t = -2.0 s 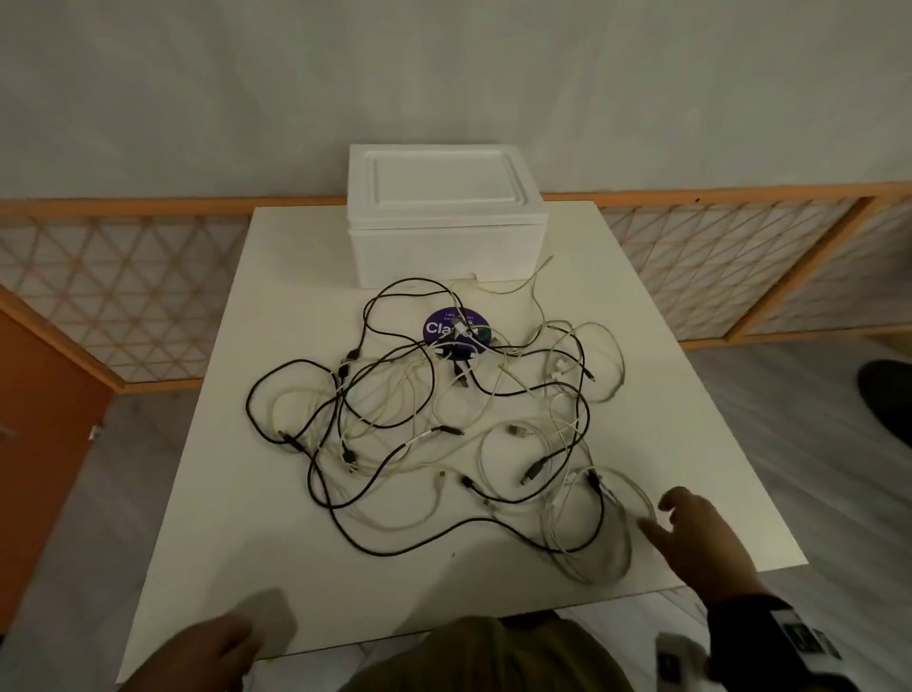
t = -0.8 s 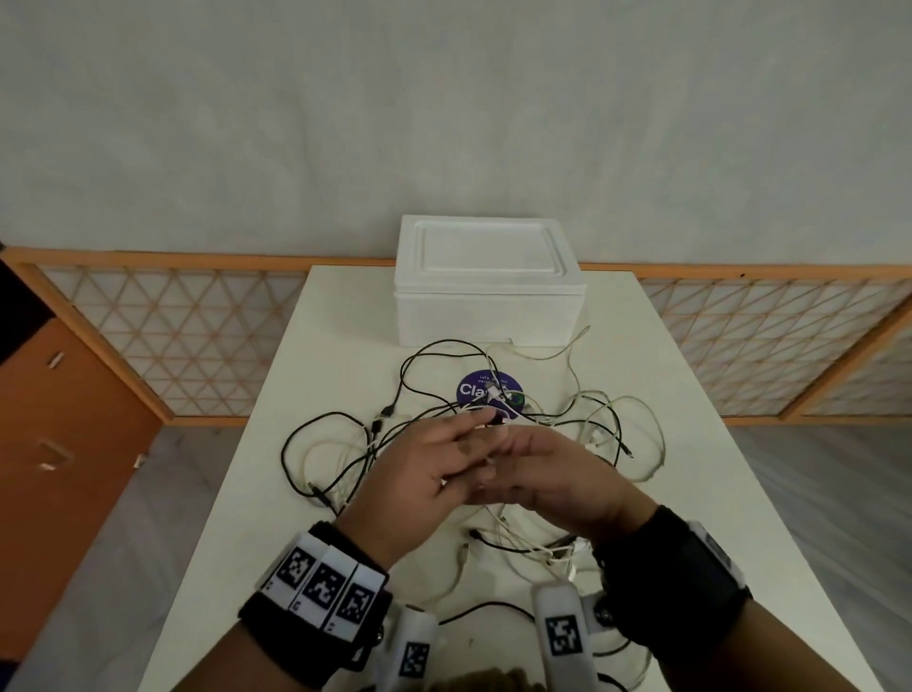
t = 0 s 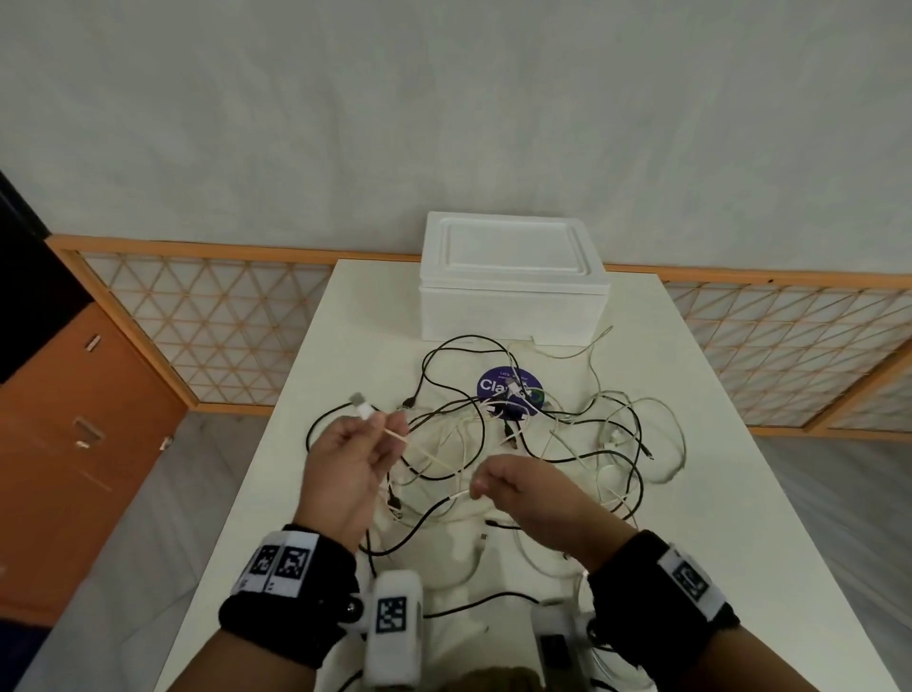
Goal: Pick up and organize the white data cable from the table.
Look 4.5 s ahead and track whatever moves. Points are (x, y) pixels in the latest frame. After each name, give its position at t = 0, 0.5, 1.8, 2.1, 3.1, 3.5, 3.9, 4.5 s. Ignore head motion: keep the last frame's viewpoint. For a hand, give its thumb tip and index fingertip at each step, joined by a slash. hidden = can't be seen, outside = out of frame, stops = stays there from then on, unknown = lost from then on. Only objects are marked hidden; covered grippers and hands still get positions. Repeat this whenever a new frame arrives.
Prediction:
white USB cable: (435, 457) (455, 453) (465, 352) (478, 381) (535, 367) (462, 470) (450, 458) (469, 453)
left hand: (377, 414)/(375, 422) (349, 399)/(344, 392) (493, 408)/(507, 412) (479, 360)/(496, 355) (423, 395)/(438, 418) (449, 387)/(473, 381) (427, 426)/(441, 394) (444, 406)/(425, 392)
right hand: (477, 476)/(471, 495) (505, 464)/(510, 476) (491, 377)/(486, 365) (502, 430)/(499, 436) (628, 378)/(645, 338) (441, 431)/(437, 434) (441, 442)/(446, 460) (443, 400)/(451, 425)

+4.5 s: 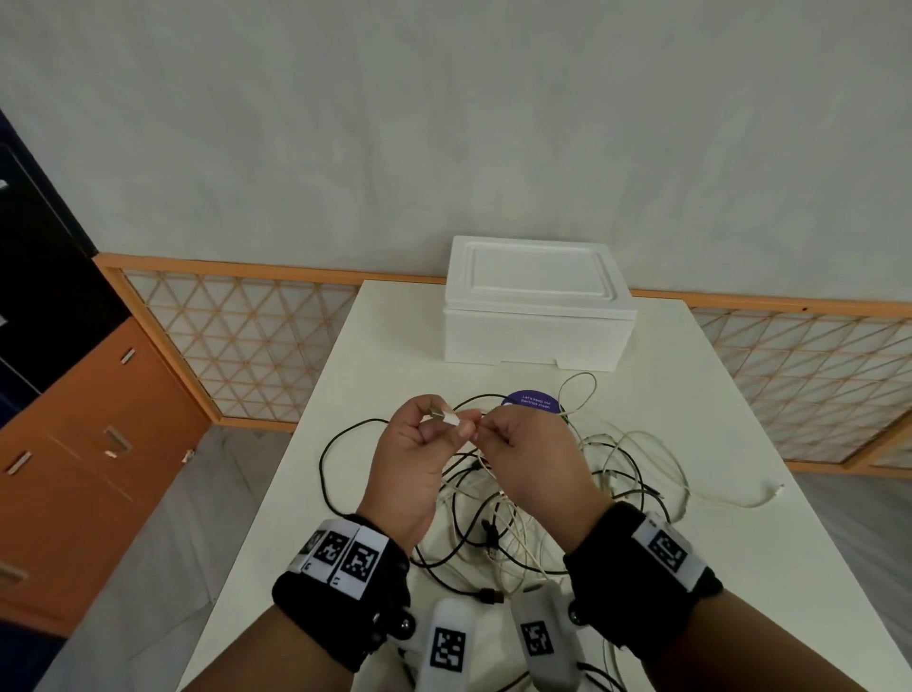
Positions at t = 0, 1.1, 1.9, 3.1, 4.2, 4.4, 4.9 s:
white USB cable: (492, 478) (463, 476) outside (556, 605) (465, 493) (461, 507) (517, 435)
white data cable: (639, 668) (639, 668) outside (578, 635) (494, 505) (503, 518) (559, 440)
left hand: (471, 429)/(452, 414) (232, 463)/(231, 467) (404, 551)/(421, 556) (549, 515)/(565, 510) (372, 427)/(364, 433) (281, 450)/(278, 454) (312, 419)/(309, 427)
right hand: (470, 423)/(478, 449) (632, 479)/(679, 496) (601, 624)/(660, 655) (542, 528)/(553, 555) (539, 513)/(542, 539) (592, 527)/(599, 556) (598, 440)/(594, 461)

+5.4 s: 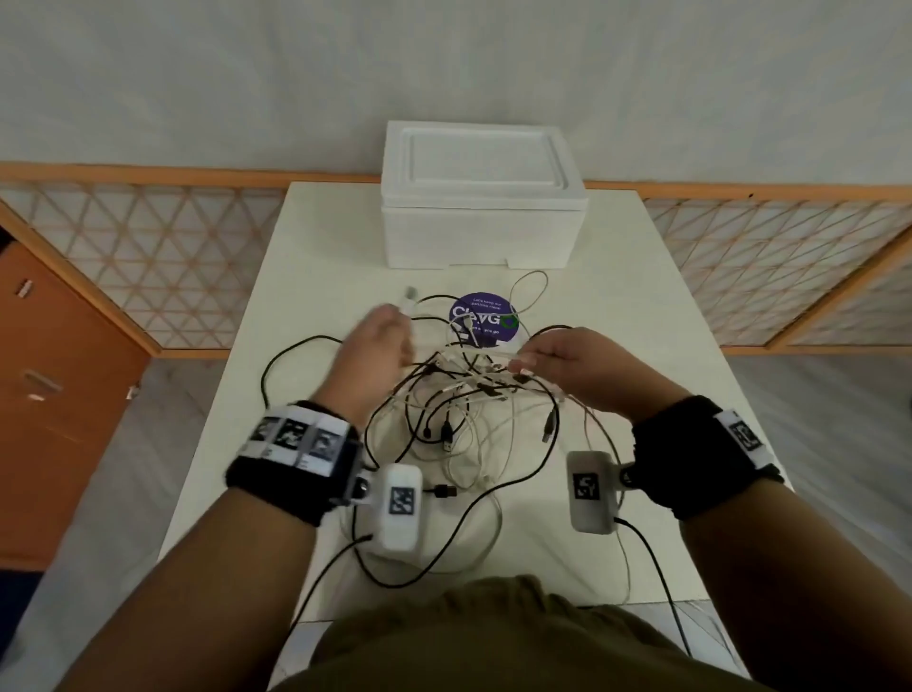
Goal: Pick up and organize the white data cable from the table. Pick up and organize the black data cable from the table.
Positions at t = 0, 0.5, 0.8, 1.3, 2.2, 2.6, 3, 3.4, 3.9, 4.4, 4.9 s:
white USB cable: (470, 351) (466, 274) (503, 311) (429, 445) (447, 454) (391, 525) (387, 504) (464, 447) (497, 435) (471, 359) (457, 302)
white data cable: (499, 355) (503, 307) (566, 308) (452, 465) (498, 459) (422, 548) (417, 536) (488, 471) (514, 452) (522, 420) (481, 335)
black USB cable: (392, 442) (392, 442) (392, 442) (392, 442) (392, 442) (380, 466) (400, 429) (440, 384) (450, 358) (444, 355) (445, 306)
left hand: (402, 322)/(410, 336) (342, 281)/(355, 300) (319, 310)/(325, 327) (389, 348)/(391, 353) (185, 430)/(196, 436) (273, 424)/(294, 425) (351, 399)/(372, 390) (445, 323)/(449, 352) (408, 284)/(422, 292) (409, 306)/(394, 313) (383, 238)/(369, 249)
right hand: (514, 355)/(509, 373) (547, 342)/(548, 360) (647, 301)/(649, 313) (535, 350)/(540, 324) (597, 418)/(625, 460) (436, 494)/(438, 482) (411, 425)/(414, 424) (438, 321)/(434, 320) (425, 389)/(418, 384) (464, 355)/(475, 367) (484, 371)/(489, 389)

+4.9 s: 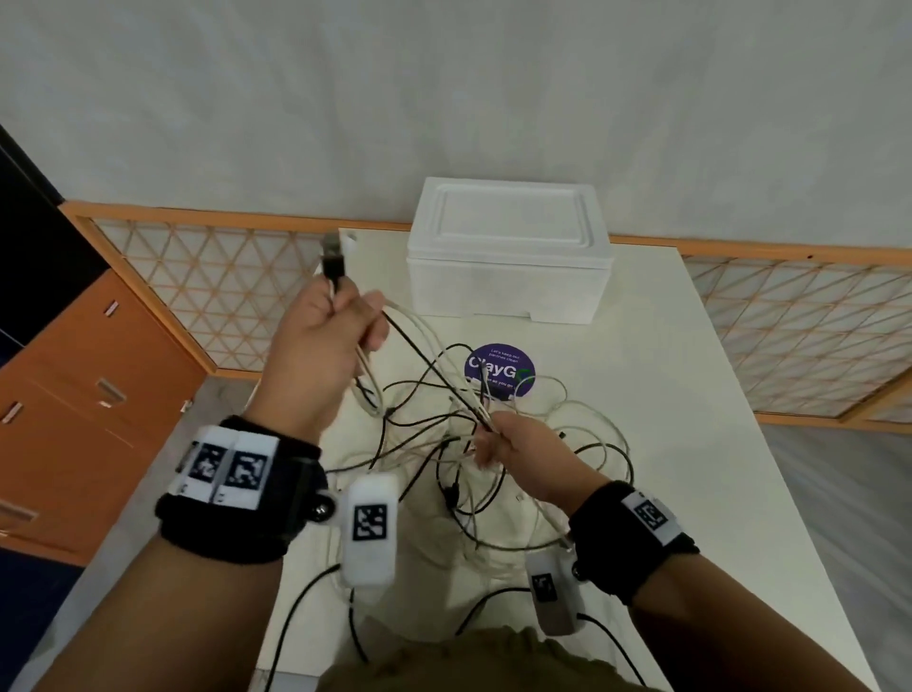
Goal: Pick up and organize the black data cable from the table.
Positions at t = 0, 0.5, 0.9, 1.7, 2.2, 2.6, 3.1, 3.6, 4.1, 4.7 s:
white USB cable: (449, 364) (505, 385) (541, 282) (546, 330) (542, 339) (489, 452) (464, 385) (456, 493) (448, 494) (479, 498)
white data cable: (470, 399) (532, 421) (551, 398) (545, 395) (592, 376) (511, 467) (523, 381) (492, 513) (484, 512) (442, 512)
black USB cable: (435, 368) (482, 277) (505, 271) (528, 316) (592, 371) (512, 445) (502, 376) (500, 517) (507, 535) (539, 504)
left hand: (375, 302)/(354, 315) (468, 381)/(451, 358) (487, 377)/(465, 363) (493, 425)/(470, 414) (397, 356)/(393, 366) (461, 330)/(459, 361) (227, 354)/(234, 370) (289, 421)/(302, 426) (292, 416)/(309, 416) (287, 434)/(292, 431)
right hand: (479, 432)/(481, 452) (483, 343)/(486, 363) (521, 311)/(510, 332) (528, 304)/(522, 319) (682, 438)/(703, 423) (436, 424)/(448, 401) (608, 373)/(628, 389) (623, 477)/(640, 486) (591, 489)/(586, 480) (712, 464)/(717, 450)

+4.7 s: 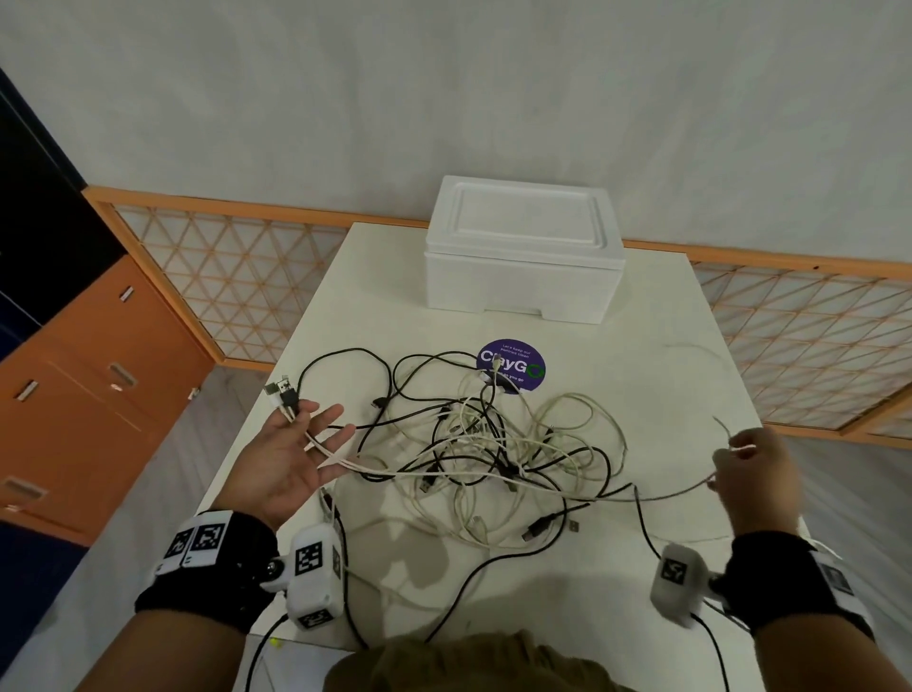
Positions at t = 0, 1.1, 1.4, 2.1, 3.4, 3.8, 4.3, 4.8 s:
white USB cable: (492, 481) (442, 590) (467, 563) (481, 509) (493, 488) (495, 488) (441, 454) (505, 512)
white data cable: (456, 492) (452, 550) (486, 540) (475, 483) (507, 497) (507, 495) (469, 449) (534, 512)
black USB cable: (549, 489) (475, 570) (486, 554) (507, 501) (500, 501) (475, 460) (476, 445) (526, 521)
long black USB cable: (467, 582) (434, 483) (423, 455) (462, 465) (488, 474) (472, 445) (443, 441) (520, 530)
thick black data cable: (587, 464) (587, 464) (587, 464) (587, 464) (587, 464) (587, 464) (587, 464) (625, 407)
left hand: (310, 411)/(316, 408) (336, 495)/(334, 500) (404, 439)/(415, 451) (425, 371)/(428, 385) (453, 373)/(451, 338) (431, 373)/(460, 386) (235, 395)/(228, 418) (394, 427)/(397, 435)
right hand: (717, 458)/(722, 444) (478, 481)/(479, 480) (455, 475)/(453, 474) (464, 433)/(461, 409) (445, 387)/(436, 393) (421, 422)/(422, 438) (580, 448)/(604, 463) (600, 465)/(572, 454)

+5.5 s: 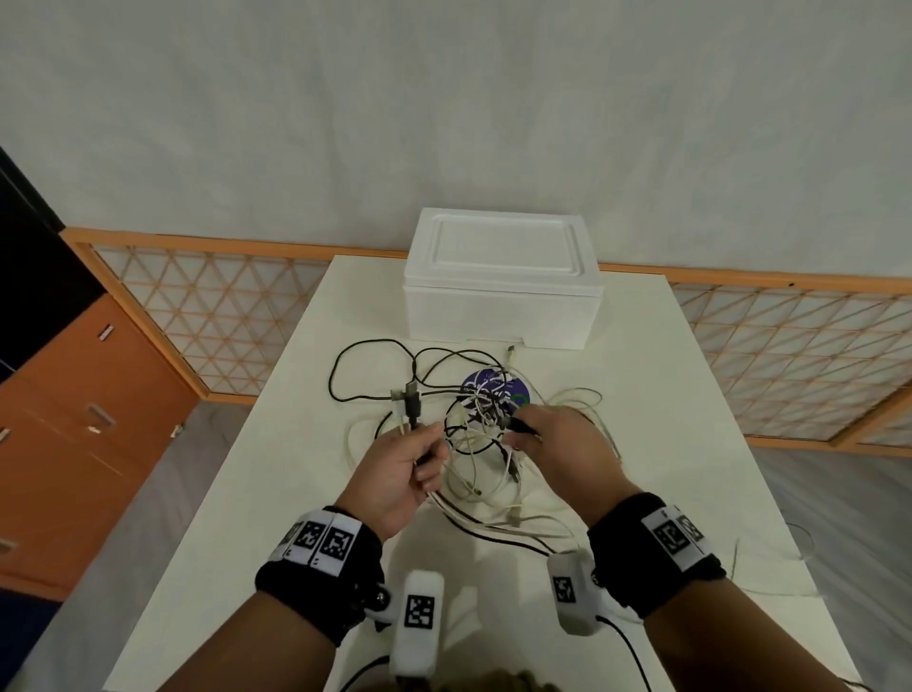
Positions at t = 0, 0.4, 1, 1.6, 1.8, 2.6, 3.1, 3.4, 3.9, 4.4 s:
white USB cable: (499, 528) (510, 524) (446, 457) (468, 466) (483, 466) (474, 462) (465, 479) (473, 442) (460, 508) (473, 421)
white data cable: (527, 534) (528, 526) (464, 460) (490, 475) (499, 476) (488, 482) (478, 493) (493, 460) (487, 554) (489, 435)
black USB cable: (513, 539) (517, 534) (453, 447) (490, 469) (504, 476) (495, 466) (472, 472) (493, 449) (488, 493) (507, 444)
long black USB cable: (484, 535) (499, 525) (439, 466) (461, 466) (475, 458) (473, 530) (477, 546) (471, 536) (459, 599) (461, 448)
thick black data cable: (510, 425) (467, 413) (444, 434) (436, 387) (447, 377) (528, 319) (659, 325) (643, 272) (706, 183) (565, 200)
left hand: (440, 425)/(432, 447) (473, 445)/(492, 432) (336, 363)/(355, 397) (442, 357)/(452, 354) (445, 328)/(449, 314) (480, 359)/(477, 339) (488, 375)/(491, 370) (470, 323)/(477, 330) (471, 381)/(465, 378) (490, 322)/(494, 294)
right hand: (502, 434)/(513, 432) (446, 416)/(447, 401) (484, 441)/(482, 444) (440, 373)/(446, 344) (463, 420)/(476, 425) (474, 352)/(464, 361) (485, 275)/(475, 280) (468, 390)/(471, 330) (501, 262)/(501, 247) (468, 347)/(462, 359)

